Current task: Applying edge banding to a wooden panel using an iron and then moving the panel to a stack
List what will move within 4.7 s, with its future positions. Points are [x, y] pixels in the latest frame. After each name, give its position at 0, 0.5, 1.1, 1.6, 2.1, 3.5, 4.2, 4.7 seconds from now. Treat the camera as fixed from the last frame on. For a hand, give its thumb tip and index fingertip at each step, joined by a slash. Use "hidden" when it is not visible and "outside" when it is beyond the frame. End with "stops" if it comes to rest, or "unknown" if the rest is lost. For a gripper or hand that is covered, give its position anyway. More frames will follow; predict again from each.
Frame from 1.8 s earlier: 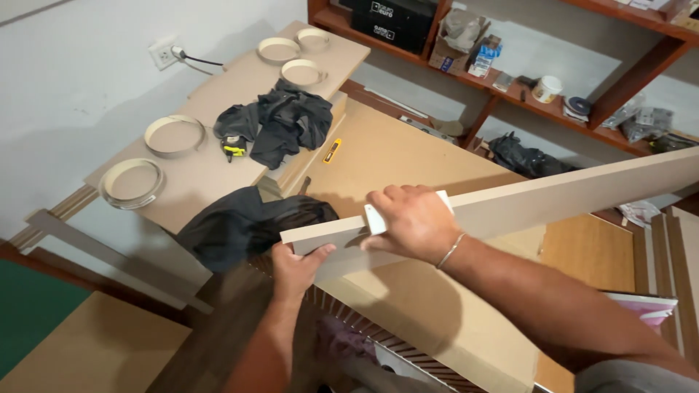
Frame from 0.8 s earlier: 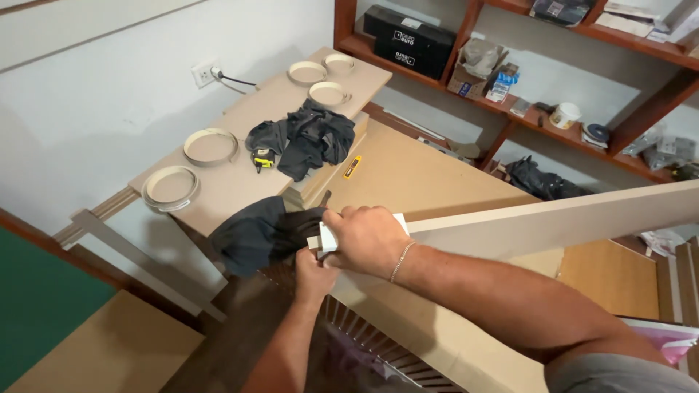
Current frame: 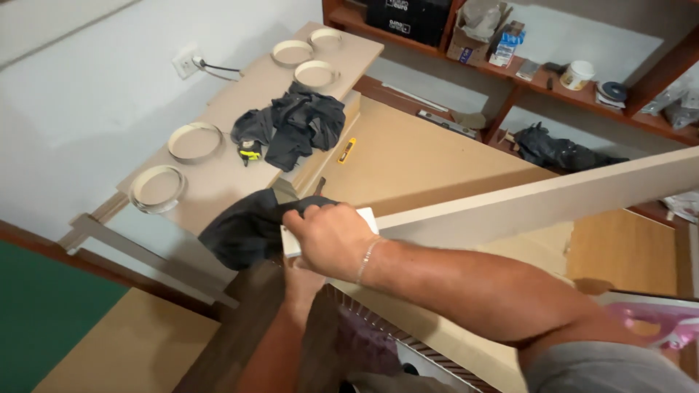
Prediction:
long beige wooden panel: [502, 215] [505, 218] [531, 202] [511, 210] [460, 219] [518, 206] [543, 200] [522, 209]
small white pressing block: [328, 233] [365, 225] [425, 206] [569, 174] [493, 188] [358, 224] [484, 193] [577, 176]
left hand: [326, 252]/[326, 246] [345, 251]/[330, 236] [333, 252]/[323, 252] [334, 252]/[321, 250] [346, 247]/[328, 248] [332, 255]/[325, 240] stops
right hand: [301, 265]/[297, 220] [335, 263]/[334, 220] [390, 242]/[402, 204] [538, 205]/[530, 163] [470, 215]/[459, 178] [330, 255]/[332, 214] [441, 224]/[461, 185] [544, 204]/[542, 163]

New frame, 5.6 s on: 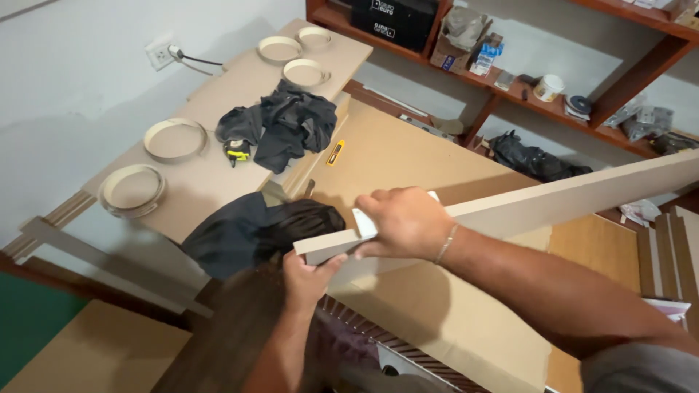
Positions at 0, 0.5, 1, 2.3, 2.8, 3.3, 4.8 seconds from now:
long beige wooden panel: [502, 215] [507, 220] [528, 216] [545, 211] [514, 229] [533, 216] [507, 227]
small white pressing block: [393, 215] [332, 235] [356, 235] [413, 221] [516, 189] [372, 225] [514, 198]
left hand: [349, 258]/[329, 247] [333, 247]/[331, 248] [331, 254]/[330, 256] [326, 253]/[305, 242] [298, 246]/[287, 264] [301, 245]/[299, 238] [296, 257]/[285, 242]
right hand: [360, 256]/[359, 207] [299, 273]/[300, 227] [323, 272]/[319, 223] [379, 257]/[364, 208] [483, 219]/[494, 190] [333, 261]/[339, 218] [476, 227]/[480, 194]

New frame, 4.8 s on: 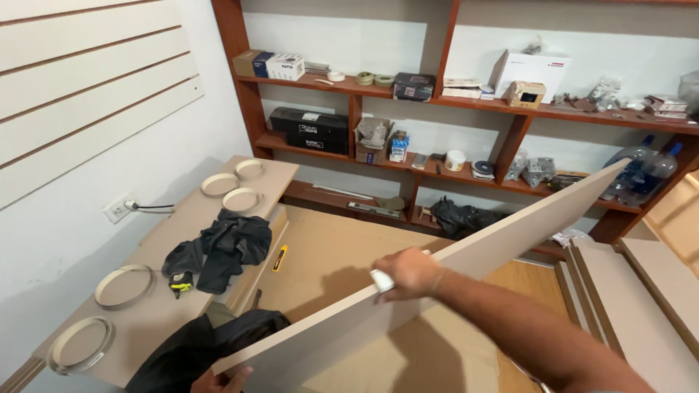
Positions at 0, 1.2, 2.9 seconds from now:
long beige wooden panel: [431, 290] [399, 289] [412, 290]
small white pressing block: [401, 272] [258, 336] [470, 228]
left hand: [247, 368]/[236, 355] [246, 366]/[250, 364] [218, 387]/[208, 384]
right hand: [377, 303]/[377, 274] [222, 390]/[229, 340] [455, 253]/[454, 225]

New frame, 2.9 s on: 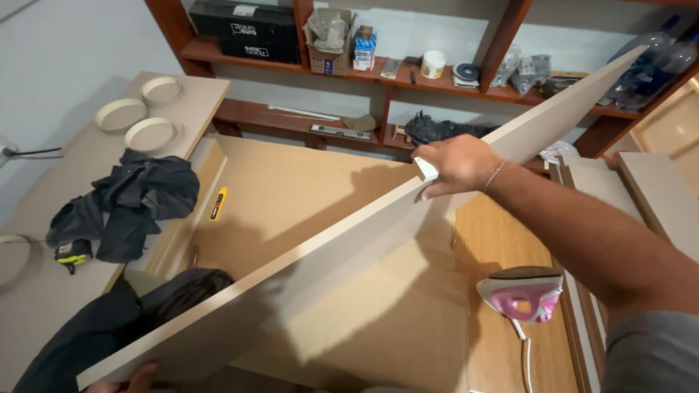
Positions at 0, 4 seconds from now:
long beige wooden panel: [377, 231] [360, 256]
small white pressing block: [443, 164] [427, 336]
left hand: [149, 368]/[137, 365] [174, 350]/[168, 349]
right hand: [423, 199]/[423, 160] [415, 253]/[431, 239]

